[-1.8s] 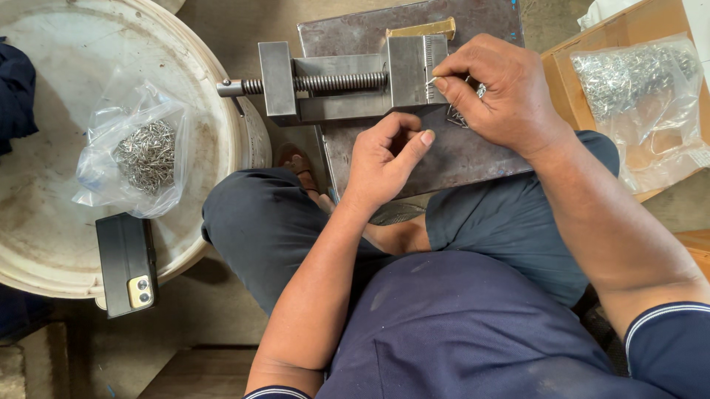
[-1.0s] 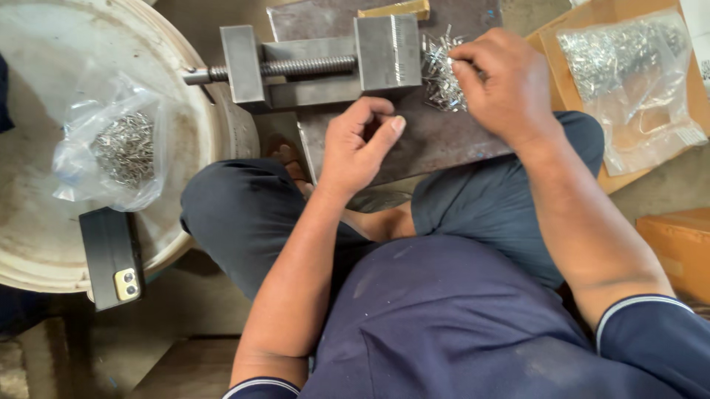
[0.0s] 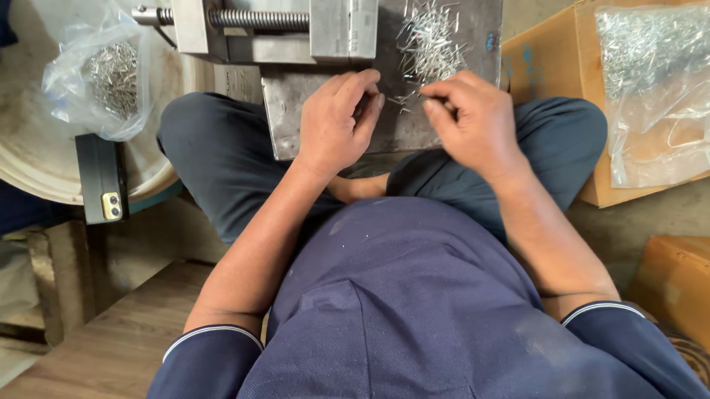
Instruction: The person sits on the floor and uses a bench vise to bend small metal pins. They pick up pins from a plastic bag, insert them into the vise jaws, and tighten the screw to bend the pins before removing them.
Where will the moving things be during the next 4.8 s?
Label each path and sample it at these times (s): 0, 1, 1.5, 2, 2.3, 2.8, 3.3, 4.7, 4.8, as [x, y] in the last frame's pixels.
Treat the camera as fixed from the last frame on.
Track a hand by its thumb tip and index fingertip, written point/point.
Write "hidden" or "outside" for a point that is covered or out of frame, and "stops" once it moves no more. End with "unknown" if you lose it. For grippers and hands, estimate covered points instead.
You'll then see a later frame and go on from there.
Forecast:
small silver metal pin: hidden [376, 94] [345, 86] [352, 39] [345, 40] hidden hidden hidden hidden
left hand: [379, 100]/[377, 79] [372, 113]/[364, 104] [334, 77]/[338, 108] [339, 88]/[338, 91] [341, 90]/[340, 92] [338, 91]/[336, 92] [341, 88]/[337, 91] [344, 95]/[351, 115] [346, 96]/[354, 114]
right hand: [430, 103]/[429, 90] [394, 99]/[393, 102] [350, 87]/[354, 80] [360, 33]/[374, 36] [354, 35]/[359, 31] [396, 70]/[400, 64] [390, 116]/[392, 109] [357, 104]/[361, 90] [354, 102]/[360, 94]

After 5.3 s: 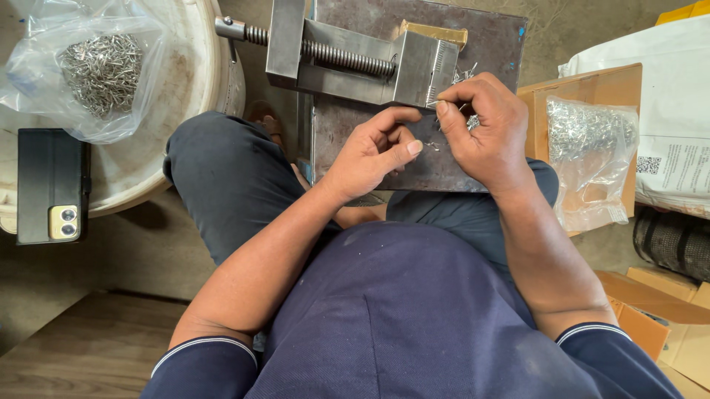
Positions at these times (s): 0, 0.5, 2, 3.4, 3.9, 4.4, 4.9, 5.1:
small silver metal pin: hidden hidden hidden [423, 141] [438, 95] hidden hidden hidden
left hand: [416, 147]/[422, 120] [419, 152]/[425, 122] [413, 144]/[416, 119] [415, 140]/[417, 152] [422, 147]/[423, 142] stops
right hand: [441, 101]/[446, 98] [443, 96]/[448, 95] [453, 102]/[452, 91] [431, 143]/[437, 138] [446, 96]/[452, 93] [463, 108]/[465, 101] [439, 146]/[442, 141] [439, 138]/[444, 137]

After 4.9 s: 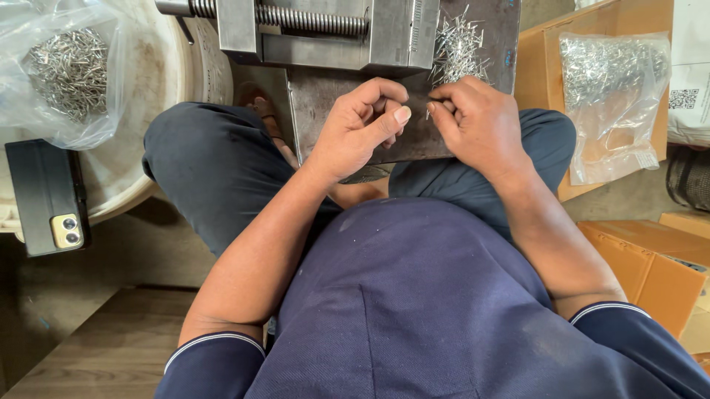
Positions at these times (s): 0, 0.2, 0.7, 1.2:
left hand: [405, 112]/[406, 102] [407, 112]/[410, 99] [416, 115]/[420, 124] [412, 115]/[411, 123]

